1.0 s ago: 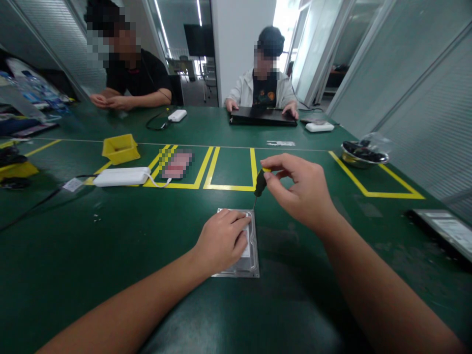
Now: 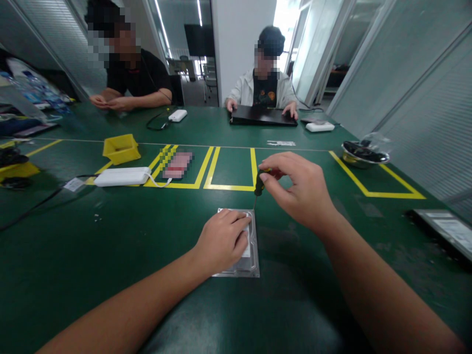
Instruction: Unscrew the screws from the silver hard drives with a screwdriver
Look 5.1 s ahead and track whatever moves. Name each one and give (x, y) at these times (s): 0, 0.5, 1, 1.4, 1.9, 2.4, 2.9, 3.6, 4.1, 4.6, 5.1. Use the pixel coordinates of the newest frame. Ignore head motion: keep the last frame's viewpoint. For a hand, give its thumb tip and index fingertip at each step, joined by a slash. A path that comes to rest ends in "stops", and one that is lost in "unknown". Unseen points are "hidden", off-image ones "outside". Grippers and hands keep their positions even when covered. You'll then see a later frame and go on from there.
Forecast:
right hand: (266, 176)/(261, 173) (267, 176)/(265, 167) (264, 176)/(262, 171) (269, 176)/(260, 169) (273, 178)/(262, 168) (269, 178)/(256, 166) (268, 176)/(256, 164) (265, 177)/(266, 171) (272, 176)/(264, 168) (269, 176)/(268, 171) (267, 178)/(261, 170)

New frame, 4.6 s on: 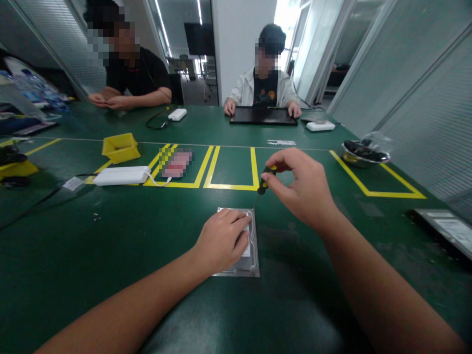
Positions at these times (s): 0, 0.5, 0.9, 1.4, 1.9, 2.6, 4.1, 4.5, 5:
right hand: (269, 174)/(268, 169) (267, 176)/(261, 169) (265, 176)/(258, 162) (268, 174)/(256, 164) (262, 177)/(264, 173) (269, 173)/(263, 170) (266, 177)/(254, 165) (265, 176)/(257, 165) (257, 179)/(264, 175)

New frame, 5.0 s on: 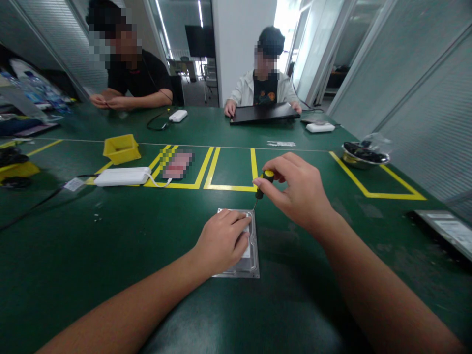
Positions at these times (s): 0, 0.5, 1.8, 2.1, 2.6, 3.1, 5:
black and yellow screwdriver: (260, 192) (274, 184) (280, 214) (280, 215) (284, 213) (283, 208) (286, 216)
left hand: (248, 232)/(254, 221) (248, 234)/(254, 221) (252, 240)/(256, 221) (252, 241)/(255, 221) (253, 242)/(256, 221) (206, 226)/(208, 214) (90, 215)/(87, 215)
right hand: (257, 180)/(264, 176) (270, 175)/(281, 170) (282, 233)/(279, 227) (284, 234)/(282, 229) (286, 230)/(286, 226) (284, 224)/(284, 220) (240, 281)/(231, 250)

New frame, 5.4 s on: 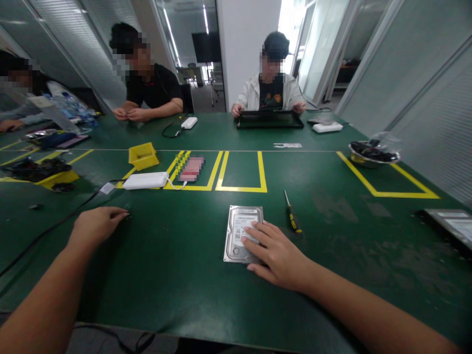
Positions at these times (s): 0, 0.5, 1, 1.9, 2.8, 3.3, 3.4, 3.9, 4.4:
small silver screw: hidden (128, 212) (158, 213) (228, 216) (228, 229) stops
left hand: (127, 216)/(123, 214) (128, 216)/(125, 217) (138, 198)/(136, 208) (225, 219)/(226, 219) (226, 229)/(229, 229) stops

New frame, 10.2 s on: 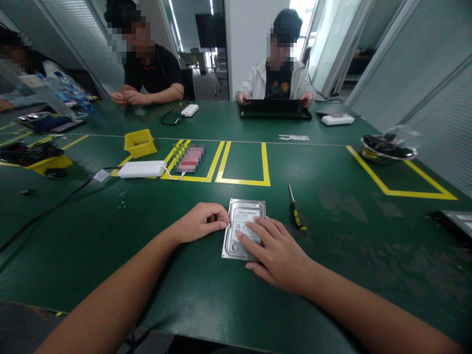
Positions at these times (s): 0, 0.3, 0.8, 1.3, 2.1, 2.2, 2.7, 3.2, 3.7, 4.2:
black and yellow screwdriver: (295, 208) (295, 208) (292, 201) (294, 207) (317, 189) (311, 179) (238, 196) (223, 202) stops
right hand: (249, 265)/(239, 237) (249, 267)/(240, 237) (287, 217)/(290, 215) (295, 221)/(295, 214) (360, 148)/(345, 154) (354, 133)/(337, 135) (239, 173)/(237, 164) (224, 184)/(224, 178) (222, 186)/(222, 183) (222, 187)/(221, 182)

